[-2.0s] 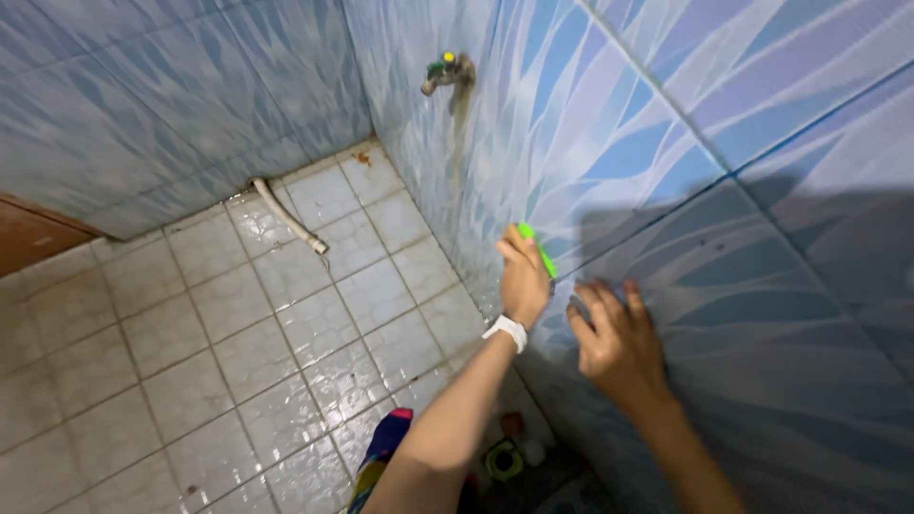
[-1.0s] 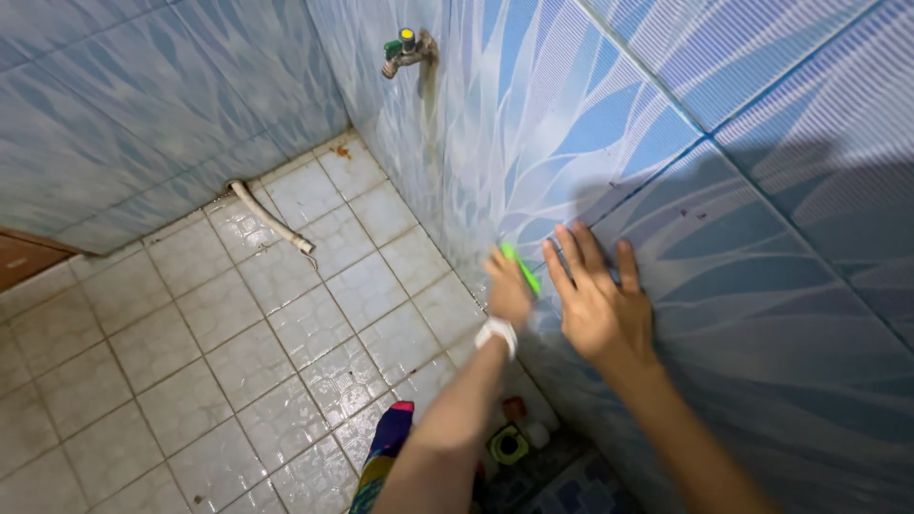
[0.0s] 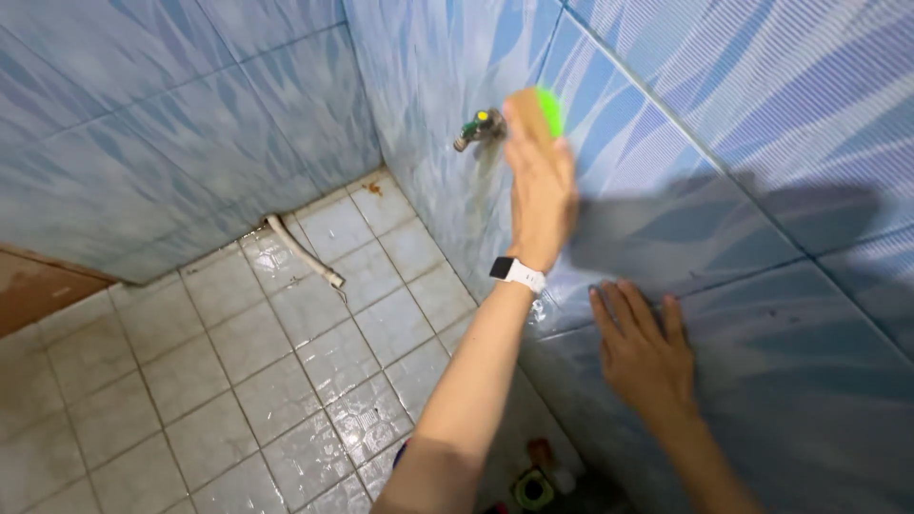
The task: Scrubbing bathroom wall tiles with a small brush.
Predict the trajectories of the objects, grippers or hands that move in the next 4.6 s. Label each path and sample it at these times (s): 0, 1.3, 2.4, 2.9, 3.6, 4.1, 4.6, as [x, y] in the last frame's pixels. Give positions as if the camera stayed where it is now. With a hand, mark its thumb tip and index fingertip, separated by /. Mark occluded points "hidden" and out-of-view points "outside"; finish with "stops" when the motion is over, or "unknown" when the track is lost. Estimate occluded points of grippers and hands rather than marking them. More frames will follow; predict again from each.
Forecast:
wooden scrub brush with green bristles: [537, 121] [517, 97] outside outside hidden hidden hidden
left hand: [550, 151]/[503, 111] [540, 116]/[503, 107] [659, 25]/outside outside unknown
right hand: [605, 333]/[597, 292] [588, 323]/[587, 275] [770, 359]/[796, 319] [886, 447]/outside outside outside unknown

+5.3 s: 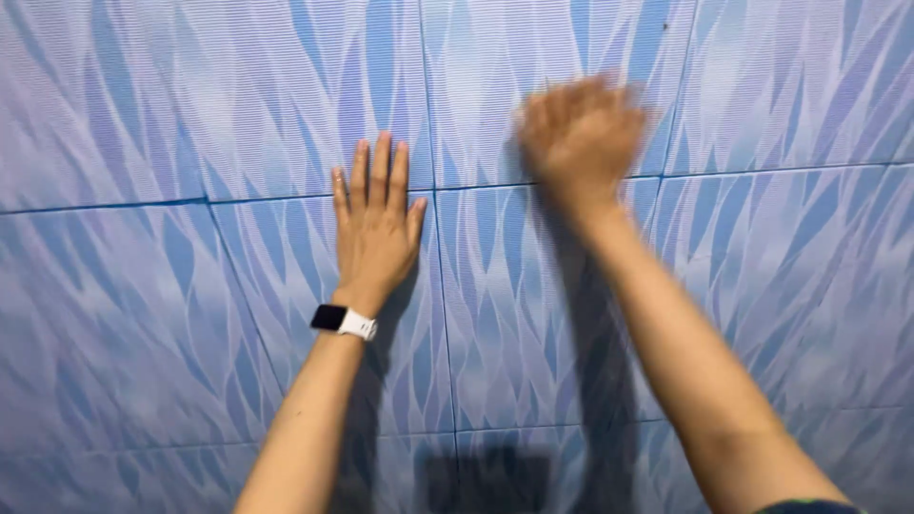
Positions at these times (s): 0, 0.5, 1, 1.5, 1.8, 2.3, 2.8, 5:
left hand: [424, 199]/[400, 141] [428, 194]/[390, 128] [450, 196]/[407, 135] [474, 194]/[428, 131] [482, 187]/[425, 124] [485, 195]/[423, 125] [450, 239]/[368, 165] [525, 246]/[469, 177]

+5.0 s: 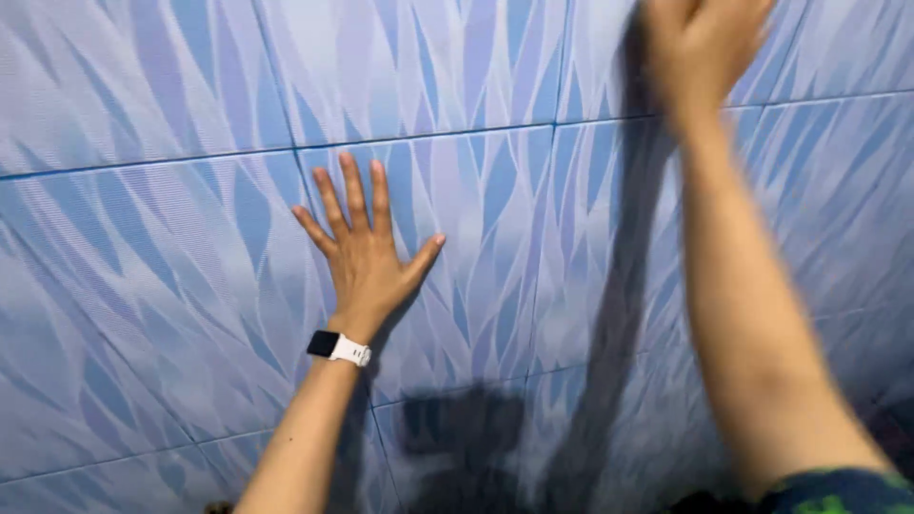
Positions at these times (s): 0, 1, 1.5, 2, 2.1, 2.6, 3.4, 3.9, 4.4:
wooden scrub brush with green bristles: hidden [550, 277] [737, 484] outside outside outside outside outside outside
left hand: [446, 236]/[372, 164] [500, 273]/[482, 232] [752, 452]/[726, 435] [717, 513]/outside outside [777, 501]/[763, 487] [698, 510]/[678, 485] outside outside

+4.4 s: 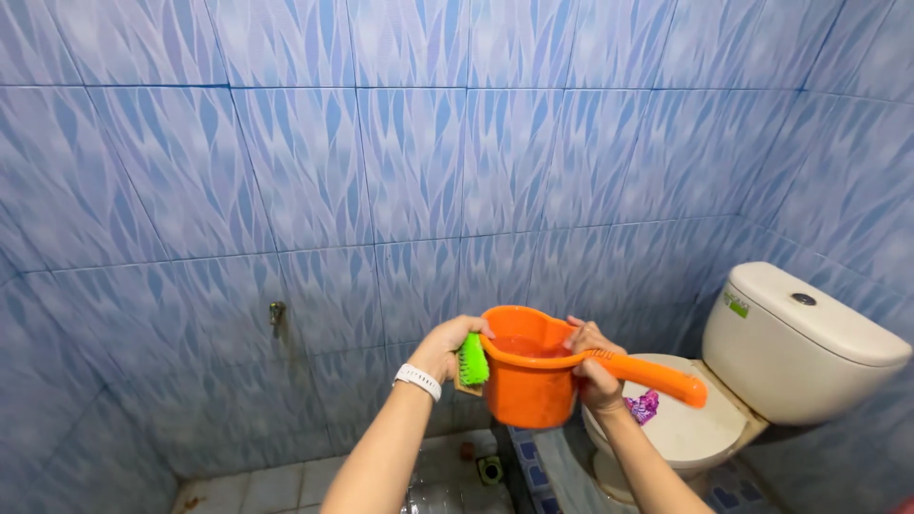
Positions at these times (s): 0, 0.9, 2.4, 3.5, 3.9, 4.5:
wooden scrub brush with green bristles: [471, 363] [442, 330] [421, 355] [733, 415] outside [843, 448]
orange heart-shaped water dipper: [533, 366] [555, 344] [487, 238] [830, 405] outside outside
left hand: [492, 332]/[488, 331] [423, 293]/[440, 313] [397, 326]/[416, 334] [772, 394]/[769, 394] outside [828, 393]/[831, 427]
right hand: [578, 365]/[577, 359] [563, 291]/[567, 298] [492, 198]/[496, 202] [889, 480]/[895, 478] outside outside

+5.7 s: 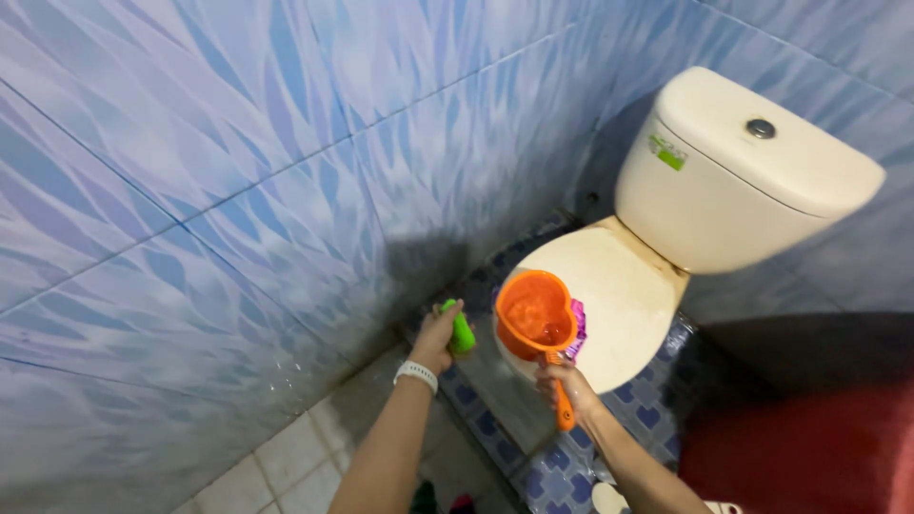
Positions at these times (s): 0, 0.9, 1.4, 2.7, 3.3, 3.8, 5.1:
wooden scrub brush with green bristles: [458, 326] [415, 306] [365, 295] [371, 288] [358, 220] [403, 155] [371, 145]
orange heart-shaped water dipper: [537, 316] [516, 306] stops
left hand: [461, 303]/[459, 309] [401, 275]/[407, 282] [342, 266]/[351, 273] [348, 264]/[364, 265] [346, 215]/[336, 216] [312, 225]/[296, 208] [306, 185]/[307, 164]
right hand: [541, 373]/[548, 374] [536, 287]/[518, 279] [493, 221]/[479, 225] [509, 249]/[486, 245] [357, 240]/[353, 225] [405, 145]/[412, 142] [373, 147]/[397, 128]

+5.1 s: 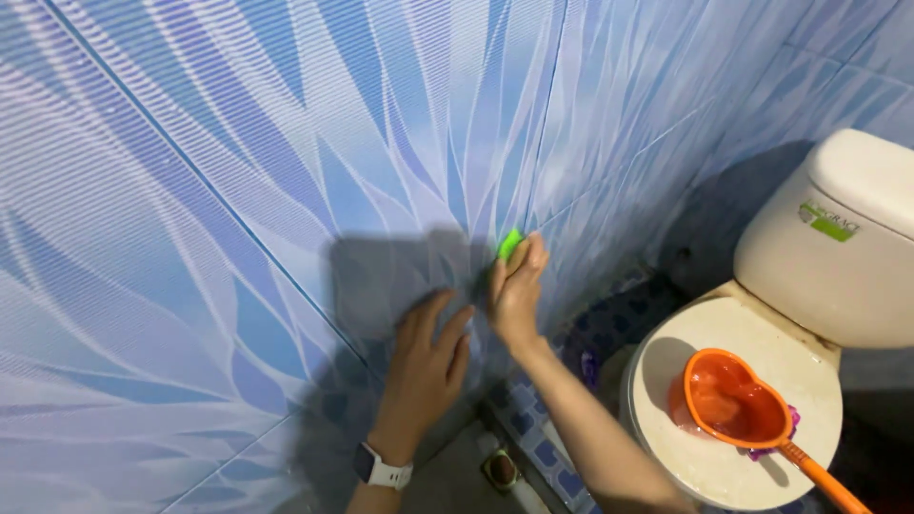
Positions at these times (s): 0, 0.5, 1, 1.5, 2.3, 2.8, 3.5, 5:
wooden scrub brush with green bristles: [513, 253] [544, 184] [529, 103] outside outside outside outside outside
left hand: [464, 340]/[465, 310] [464, 339]/[469, 308] [425, 331]/[429, 296] [304, 264]/[298, 198] [198, 201]/[135, 127] [153, 219]/[44, 156] outside outside
right hand: [513, 254]/[551, 232] [547, 190]/[590, 165] [520, 126]/[550, 74] outside outside outside outside outside

